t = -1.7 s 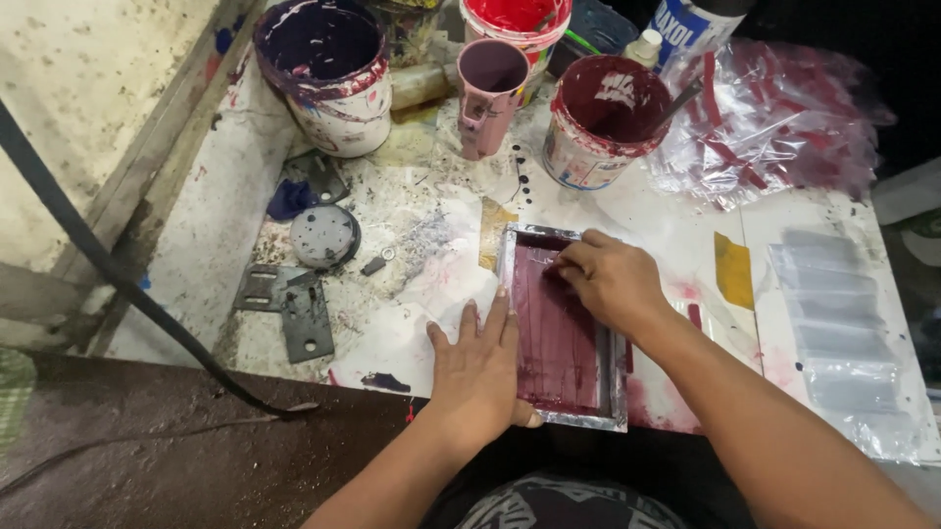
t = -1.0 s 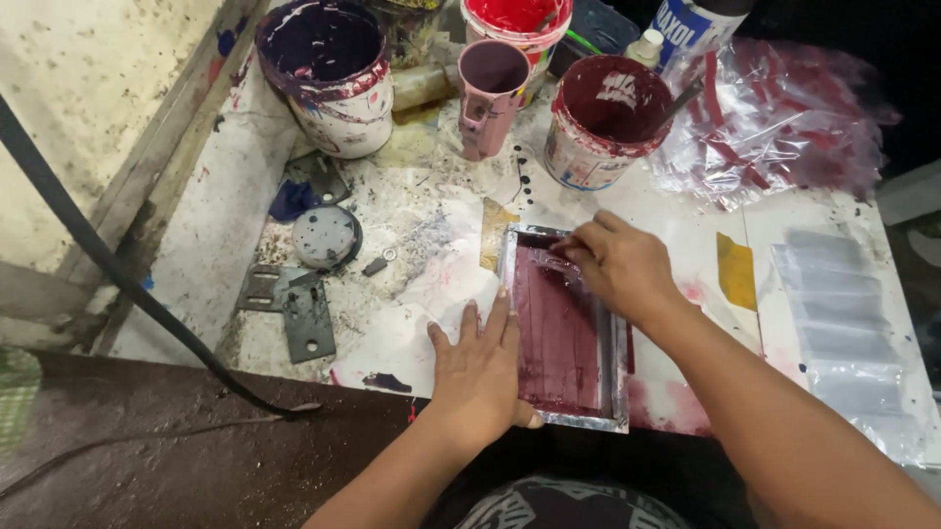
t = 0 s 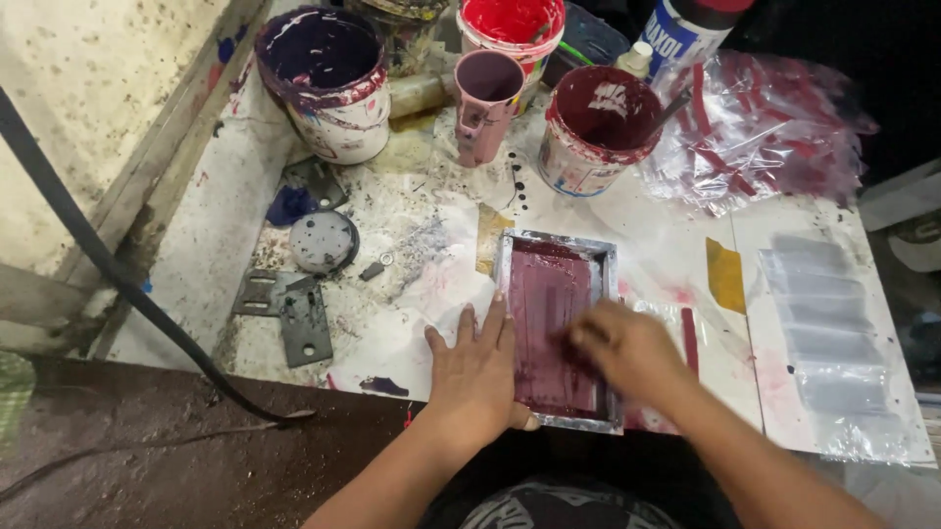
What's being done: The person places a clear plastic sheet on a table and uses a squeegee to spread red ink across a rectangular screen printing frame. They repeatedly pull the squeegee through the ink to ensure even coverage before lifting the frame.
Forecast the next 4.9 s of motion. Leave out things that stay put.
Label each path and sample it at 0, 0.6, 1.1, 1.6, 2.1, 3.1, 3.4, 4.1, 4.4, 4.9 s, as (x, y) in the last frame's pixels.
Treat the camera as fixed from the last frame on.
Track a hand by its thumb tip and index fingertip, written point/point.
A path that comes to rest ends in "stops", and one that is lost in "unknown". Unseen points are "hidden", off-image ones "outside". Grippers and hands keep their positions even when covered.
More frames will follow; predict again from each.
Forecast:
small yellow squeegee: (568, 347) (546, 268) (548, 263) (558, 408) (565, 262) (526, 254) (541, 381) (544, 259) (544, 399) (547, 407)
right hand: (578, 331)/(575, 335) (558, 269)/(557, 263) (559, 265)/(561, 261) (563, 410)/(567, 407) (582, 265)/(578, 257) (530, 255)/(535, 252) (565, 384)/(554, 380) (559, 264)/(560, 260) (562, 416)/(548, 397) (555, 436)/(551, 404)

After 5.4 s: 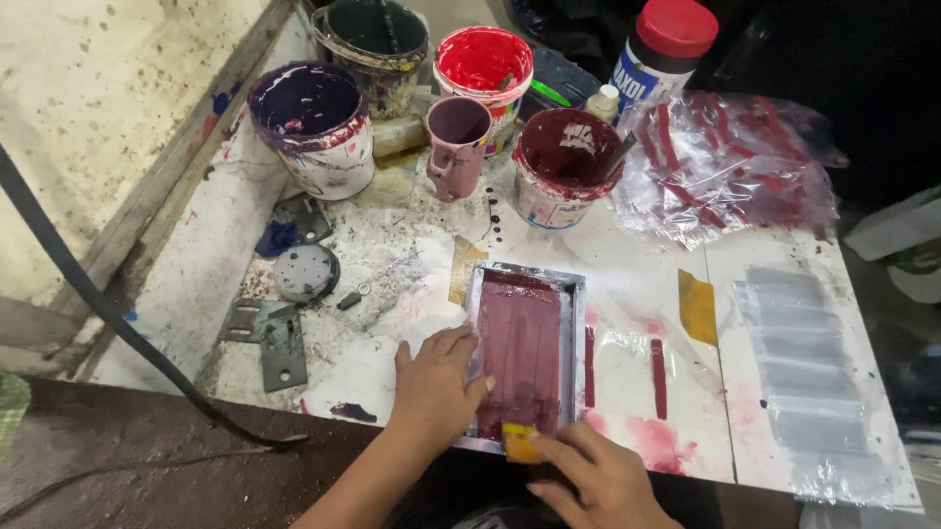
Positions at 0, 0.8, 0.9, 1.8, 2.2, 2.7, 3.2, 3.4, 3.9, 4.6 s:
metal screen printing frame: (522, 360) (517, 363) (514, 363) (476, 332) (349, 288) (354, 293) (344, 276) stops
small yellow squeegee: (519, 439) (518, 439) (518, 439) (461, 417) (331, 365) stops
left hand: (488, 377)/(475, 337) (474, 367)/(454, 376) (477, 369)/(453, 376) (427, 341)/(413, 351) (277, 295)/(279, 300) (336, 286)/(299, 284) (479, 330)/(460, 307) (475, 332)/(466, 334) (477, 326)/(467, 307) (481, 327)/(479, 335)
right hand: (531, 483)/(535, 436) (713, 438)/(718, 416) (707, 442)/(714, 417) (714, 455)/(710, 437) (709, 453)/(703, 439) (715, 453)/(718, 438) (713, 398)/(723, 375) (709, 396)/(712, 378) (717, 396)/(715, 391) (723, 392)/(721, 393)

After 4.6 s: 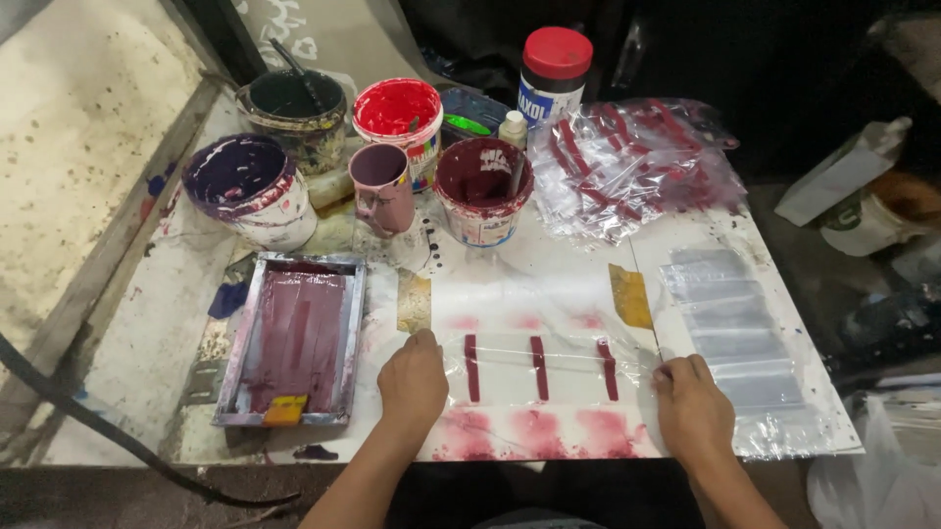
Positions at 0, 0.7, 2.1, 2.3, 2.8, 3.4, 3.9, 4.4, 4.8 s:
clear plastic sheet with red stripes: (540, 367) (682, 156) (622, 148) stops
left hand: (431, 351)/(430, 360) (552, 124)/(556, 127) (685, 281)/(687, 272) (720, 328)/(716, 308) (733, 365)/(722, 333) (791, 342)/(728, 329) (709, 333)/(696, 333) (723, 346)/(713, 349) (718, 357)/(723, 361)
right hand: (663, 374)/(664, 375) (817, 144)/(817, 146) (759, 360)/(763, 340) (751, 362)/(753, 360) (768, 359)/(770, 348) (782, 333)/(776, 331) (789, 367)/(744, 353) (781, 364)/(779, 344) (745, 364)/(752, 346)

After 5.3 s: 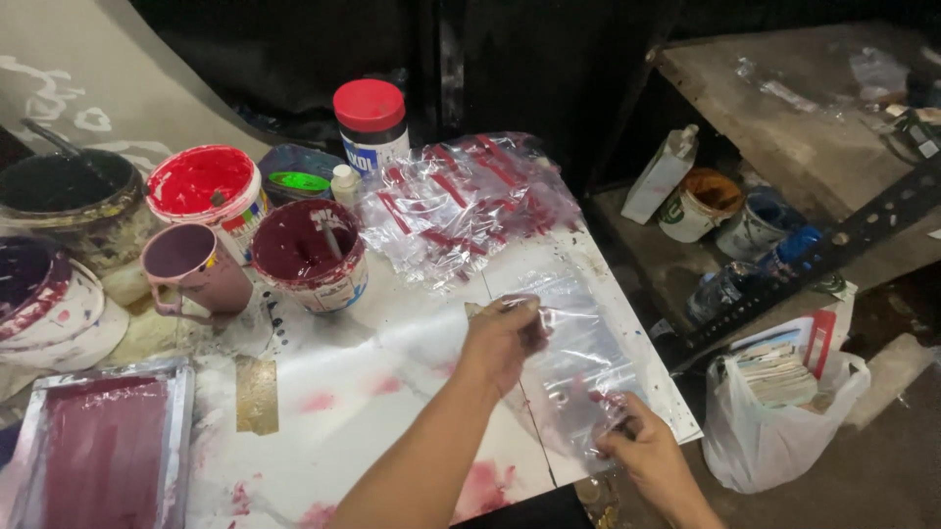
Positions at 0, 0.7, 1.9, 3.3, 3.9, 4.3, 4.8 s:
blank clear plastic sheet: (566, 375) (427, 430) (392, 437) (392, 434) (400, 434) (395, 436) (390, 436)
left hand: (540, 304)/(537, 303) (298, 431)/(293, 427) (255, 469)/(246, 443) (350, 505)/(309, 450) (346, 520)/(305, 463) (337, 508)/(291, 460) (354, 519)/(310, 459)
right hand: (595, 439)/(589, 398) (552, 404)/(549, 391) (510, 390)/(518, 358) (477, 476)/(476, 423) (482, 463)/(492, 407) (483, 462)/(491, 408) (471, 473)/(475, 416)

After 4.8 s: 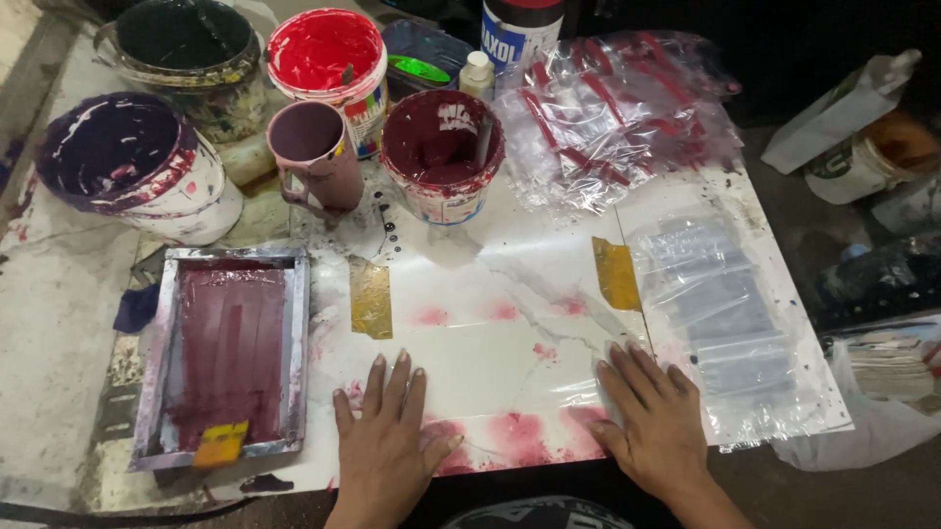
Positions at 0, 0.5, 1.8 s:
left hand: (458, 438)/(420, 375) (456, 436)/(417, 374) (432, 391)/(414, 346)
right hand: (591, 421)/(599, 364) (592, 419)/(604, 364) (591, 375)/(611, 324)

